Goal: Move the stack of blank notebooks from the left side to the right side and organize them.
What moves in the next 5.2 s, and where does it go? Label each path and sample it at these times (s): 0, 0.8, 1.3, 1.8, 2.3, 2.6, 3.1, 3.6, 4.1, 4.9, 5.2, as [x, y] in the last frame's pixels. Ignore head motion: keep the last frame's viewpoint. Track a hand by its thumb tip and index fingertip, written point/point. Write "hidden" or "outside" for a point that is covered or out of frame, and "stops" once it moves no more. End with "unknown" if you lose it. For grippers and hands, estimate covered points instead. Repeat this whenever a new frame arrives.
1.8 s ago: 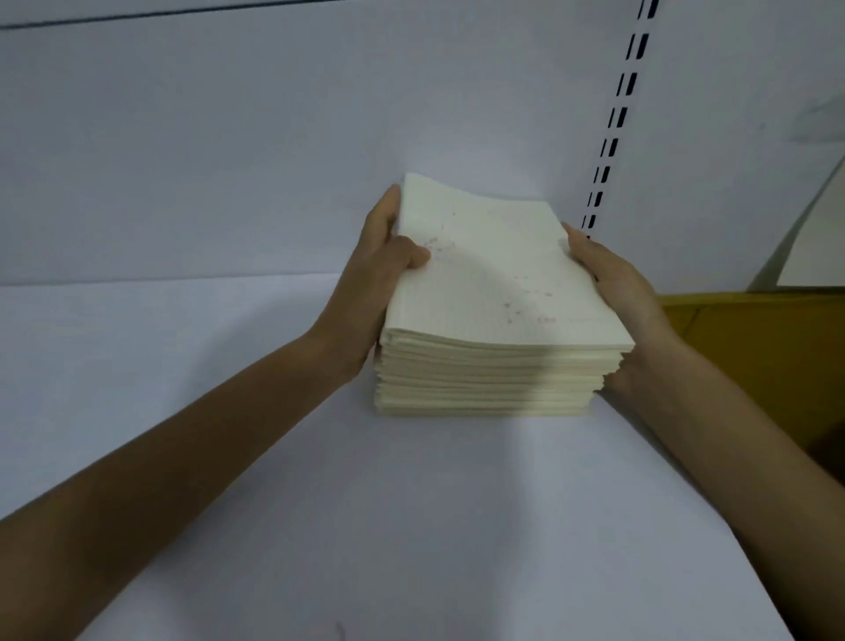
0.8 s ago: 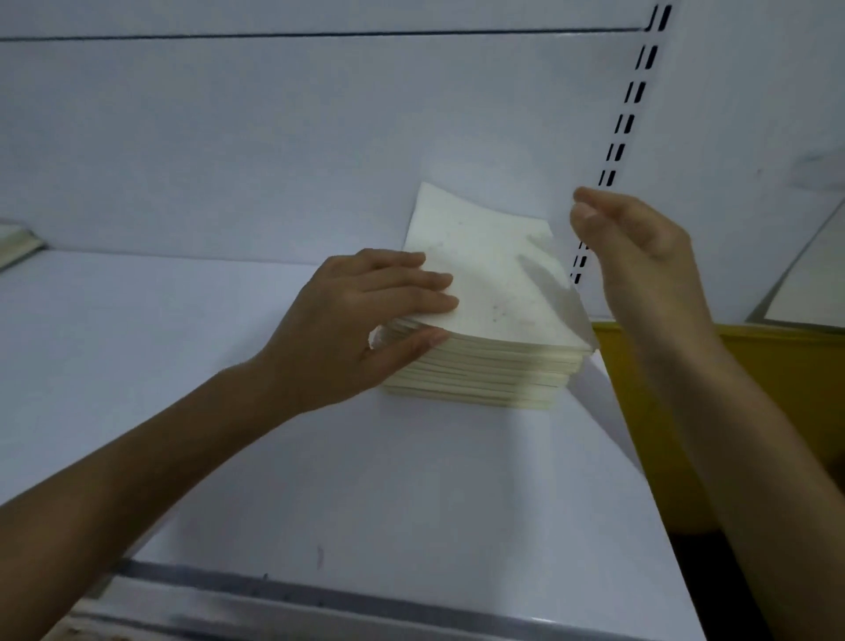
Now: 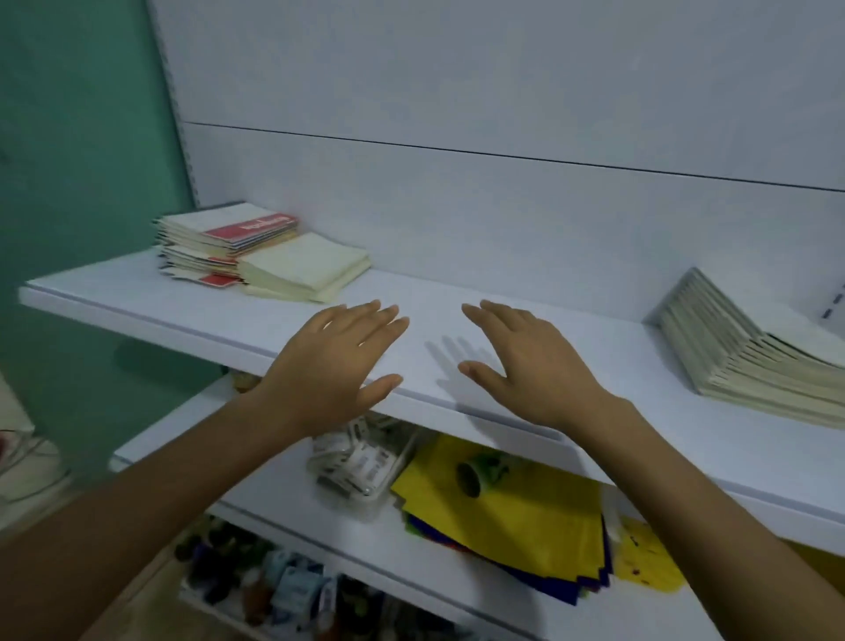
cream notebook with green constellation print: [306, 259] [306, 259] [327, 265] [318, 272] [315, 269] [279, 244] [269, 257] [272, 260] [244, 231] [271, 206] [370, 217]
cream notebook with pink constellation print: hidden hidden hidden hidden [218, 233] [218, 233] [261, 249] [241, 223] [177, 236] [204, 231] [286, 256]
left hand: [396, 377]/[392, 330] [237, 300]/[240, 283] [219, 260]/[230, 267] [211, 240]/[242, 276] [219, 259]/[241, 261] [170, 235]/[179, 228] [162, 241]/[173, 236] [167, 243]/[174, 238] [166, 242]/[164, 238] [169, 243]/[177, 229] [257, 290]/[255, 256]
right hand: [460, 359]/[465, 299] [251, 266]/[264, 234] [248, 280]/[283, 249] [208, 276]/[254, 256] [162, 284]/[218, 255] [258, 227]/[283, 210] [248, 281]/[286, 261] [277, 236]/[290, 237] [131, 290]/[167, 248] [255, 260]/[276, 250] [340, 302]/[362, 290]

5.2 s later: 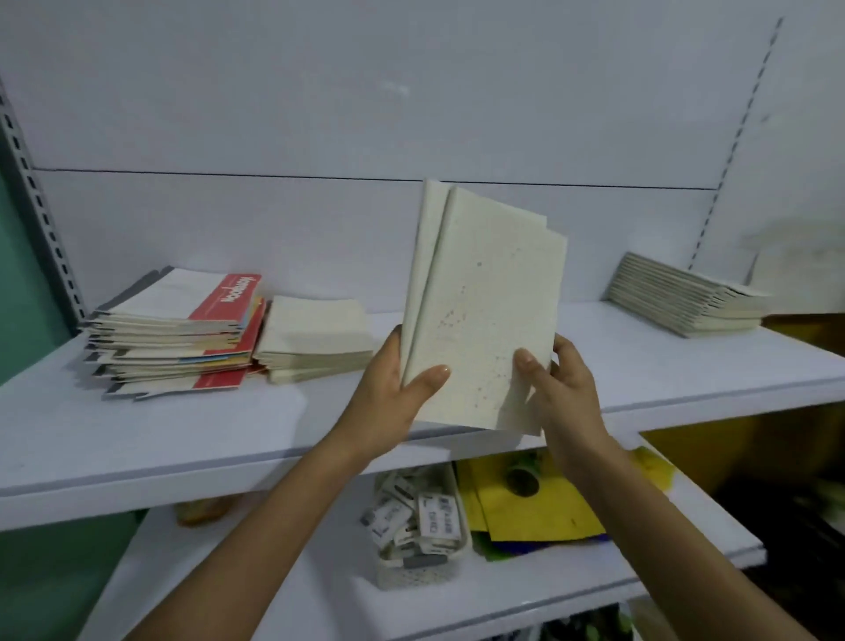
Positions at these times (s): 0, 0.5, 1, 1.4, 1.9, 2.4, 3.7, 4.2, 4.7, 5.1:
cream notebook with green constellation print: [425, 258] [733, 309] [761, 277] [728, 235] [689, 219] hidden hidden hidden hidden hidden
cream notebook with pink constellation print: [486, 315] [837, 380] [841, 336] [797, 263] [740, 238] [706, 277] [687, 276] stops
left hand: [450, 363]/[444, 324] [795, 402]/[787, 375] [812, 332]/[785, 306] [753, 260]/[747, 254] [710, 240]/[707, 252] [698, 260]/[692, 252] [687, 262]/[693, 276] [684, 264]/[701, 283] [682, 261]/[642, 264] [647, 269]/[619, 255]
right hand: [523, 348]/[528, 330] outside outside [832, 269]/[831, 264] [762, 241]/[775, 248] [724, 273]/[716, 280] [734, 259]/[705, 276] [727, 263]/[699, 278] [753, 235]/[742, 228] [712, 235]/[697, 221]

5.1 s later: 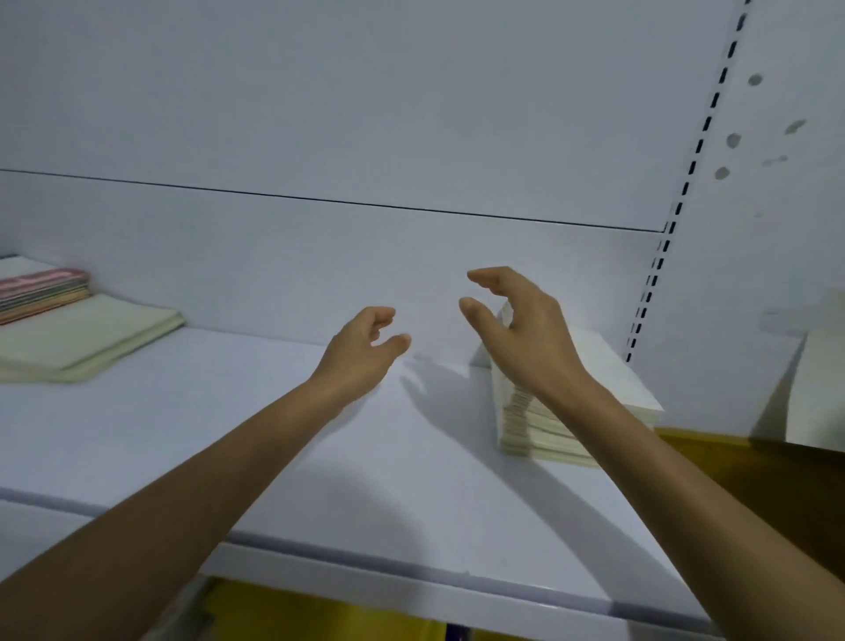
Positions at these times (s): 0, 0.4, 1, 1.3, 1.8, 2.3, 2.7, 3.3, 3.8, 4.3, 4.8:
cream notebook with yellow constellation print: [82, 329] [82, 329] [82, 329] [82, 329] [63, 330] outside outside outside outside outside outside
cream notebook with blue constellation print: hidden hidden hidden hidden hidden outside outside [59, 333] [24, 309] outside outside
left hand: [406, 330]/[394, 304] [89, 409]/[117, 370] outside outside outside outside outside outside outside outside outside
right hand: [467, 294]/[469, 269] [133, 354]/[157, 318] outside outside/[26, 300] outside/[31, 322] outside outside outside/[37, 358] [2, 309]/[36, 300] outside outside

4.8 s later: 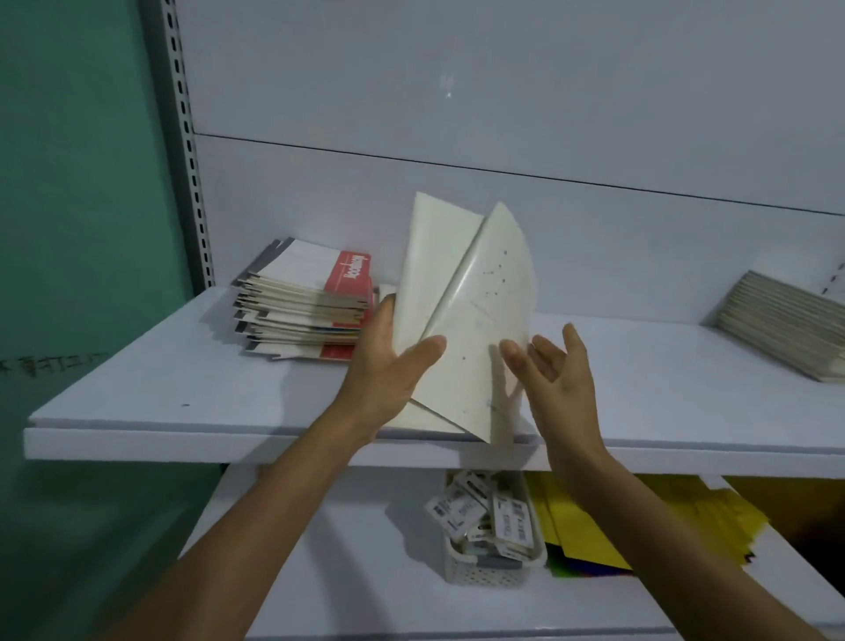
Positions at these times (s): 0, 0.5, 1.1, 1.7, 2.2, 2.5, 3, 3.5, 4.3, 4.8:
cream notebook with yellow constellation print: [429, 264] [830, 330] outside outside outside [815, 258] hidden hidden hidden hidden
cream notebook with blue constellation print: [478, 324] outside outside outside outside outside outside outside stops
left hand: [445, 334]/[437, 300] outside outside outside outside outside [832, 286]/[818, 274] outside outside outside
right hand: [505, 343]/[562, 316] outside outside outside outside outside outside/[833, 297] outside outside/[838, 298] outside/[825, 297]

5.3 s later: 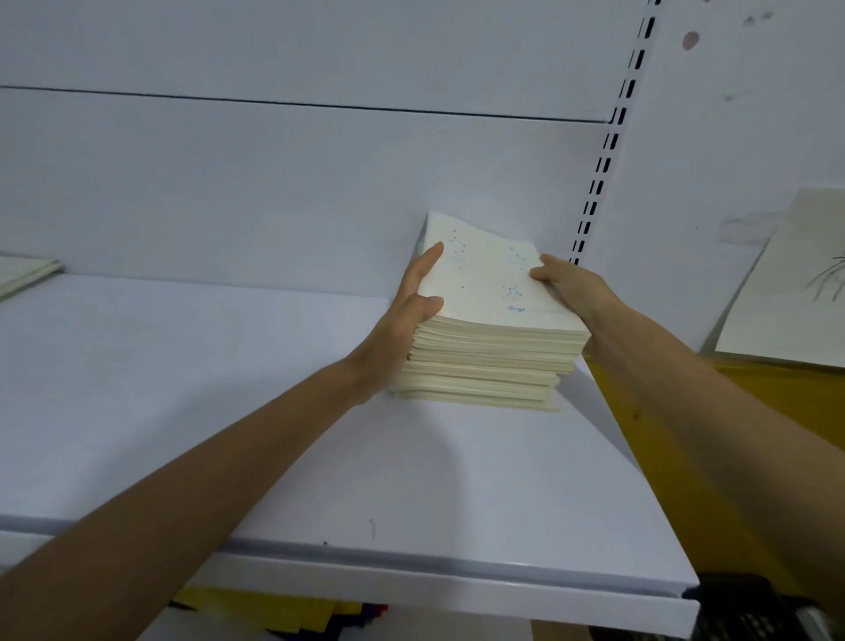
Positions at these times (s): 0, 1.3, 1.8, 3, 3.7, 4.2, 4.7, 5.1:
cream notebook with green constellation print: [24, 270] [24, 270] [24, 270] [24, 270] [51, 288] outside outside outside
left hand: [439, 299]/[451, 244] [427, 244]/[456, 301] [384, 263]/[366, 248] outside outside outside outside outside
right hand: [533, 274]/[529, 271] [519, 251]/[531, 259] [445, 210]/[455, 182] outside outside outside outside outside

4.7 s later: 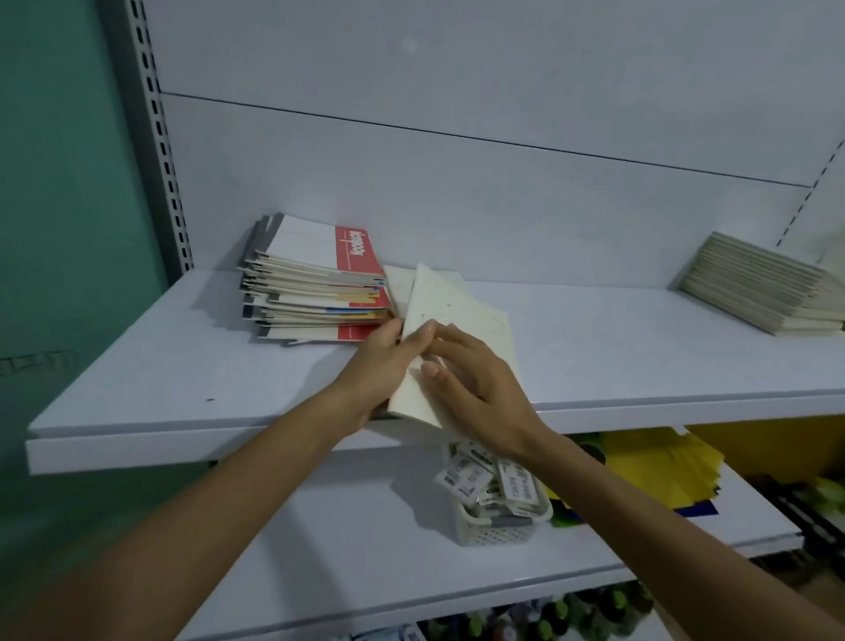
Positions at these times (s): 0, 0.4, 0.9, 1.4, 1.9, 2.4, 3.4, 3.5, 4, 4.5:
cream notebook with green constellation print: [456, 344] [430, 332] [398, 314] [396, 309] [413, 324] [373, 290] [694, 325] [755, 344] [823, 343] outside
cream notebook with teal constellation print: [403, 280] [437, 297] [470, 312] [496, 353] [473, 316] [428, 324] [841, 453] outside outside outside
left hand: [433, 324]/[442, 322] [382, 311]/[386, 285] [347, 307]/[346, 291] [349, 308]/[351, 295] [366, 313]/[369, 299] [385, 332]/[374, 308] [837, 441]/[838, 399] outside outside outside
right hand: [427, 360]/[413, 341] [487, 274]/[486, 262] [430, 365]/[439, 333] [481, 407]/[487, 371] [485, 335]/[481, 318] [406, 400]/[401, 369] outside/[820, 434] outside outside outside

